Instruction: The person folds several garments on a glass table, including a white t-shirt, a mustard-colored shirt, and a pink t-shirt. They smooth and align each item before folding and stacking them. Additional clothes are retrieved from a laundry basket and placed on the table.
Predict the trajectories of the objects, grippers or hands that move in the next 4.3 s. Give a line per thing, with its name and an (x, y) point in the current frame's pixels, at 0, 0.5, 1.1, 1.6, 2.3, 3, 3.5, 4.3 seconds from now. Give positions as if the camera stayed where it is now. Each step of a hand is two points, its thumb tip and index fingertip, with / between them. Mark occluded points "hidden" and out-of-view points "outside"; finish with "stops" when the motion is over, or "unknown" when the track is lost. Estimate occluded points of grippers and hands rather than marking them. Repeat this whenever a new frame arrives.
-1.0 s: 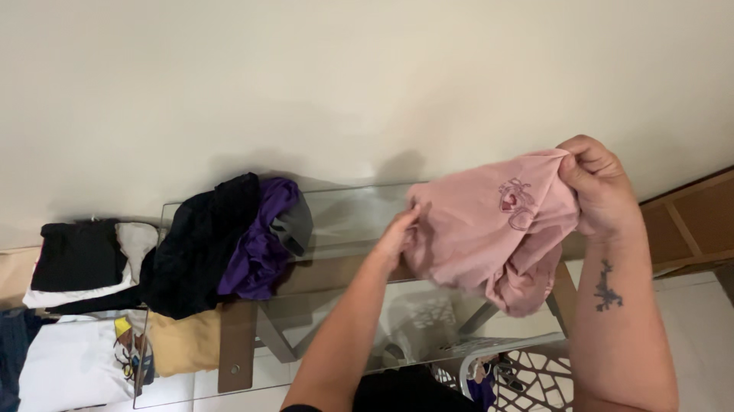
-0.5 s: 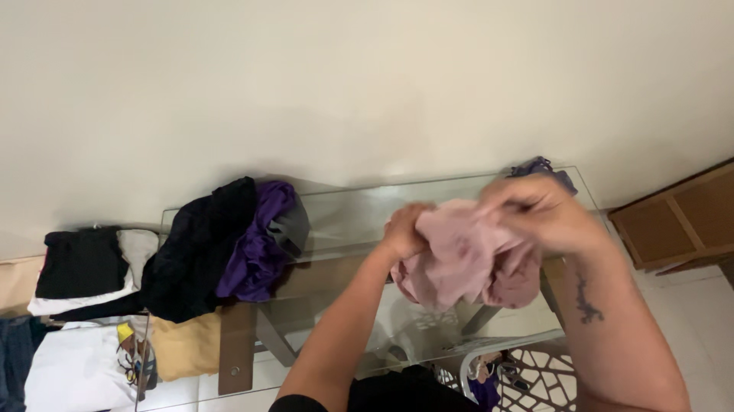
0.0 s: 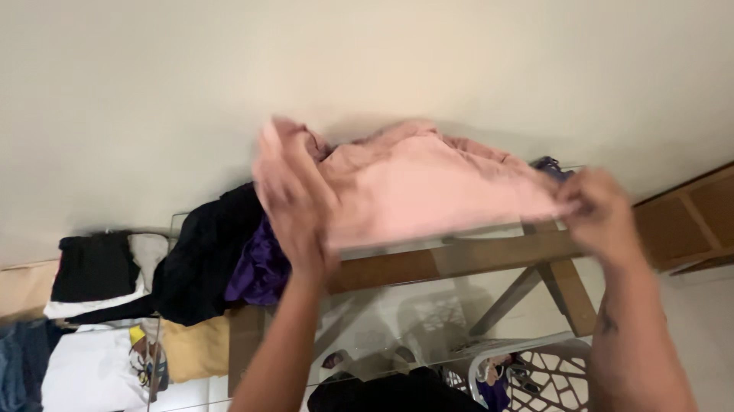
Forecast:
pink printed t-shirt: (419, 192) (397, 273) (395, 278) (407, 241) (410, 240) (409, 261) (410, 262) (422, 258)
left hand: (324, 224)/(316, 195) (336, 292)/(331, 278) (316, 249)/(316, 249) (235, 186)/(248, 186) (285, 336)/(288, 336) (322, 326)/(307, 315) (343, 307)/(331, 290) (322, 301)/(321, 283)
right hand: (554, 211)/(556, 202) (474, 277)/(474, 271) (462, 274)/(464, 272) (549, 195)/(555, 186) (561, 285)/(558, 284) (475, 295)/(485, 286) (478, 297)/(495, 281) (548, 317)/(559, 298)

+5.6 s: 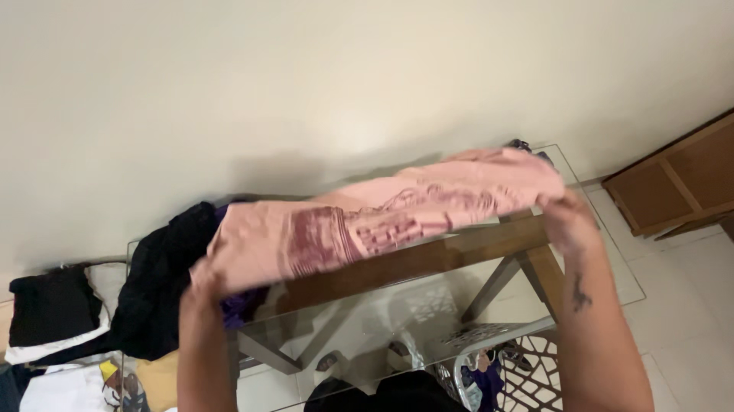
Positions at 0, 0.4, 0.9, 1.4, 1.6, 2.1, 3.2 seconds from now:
pink printed t-shirt: (378, 220) (387, 296) (393, 288) (391, 315) (384, 339) (402, 342) (390, 331)
left hand: (212, 271)/(221, 259) (296, 367)/(288, 364) (381, 269)/(374, 255) (373, 296)/(362, 282) (363, 330)/(354, 311) (430, 283)/(431, 276) (427, 266)/(430, 275)
right hand: (538, 199)/(535, 188) (499, 279)/(502, 281) (415, 319)/(411, 316) (406, 363)/(405, 366) (412, 392)/(407, 377) (448, 307)/(440, 289) (431, 295)/(438, 292)

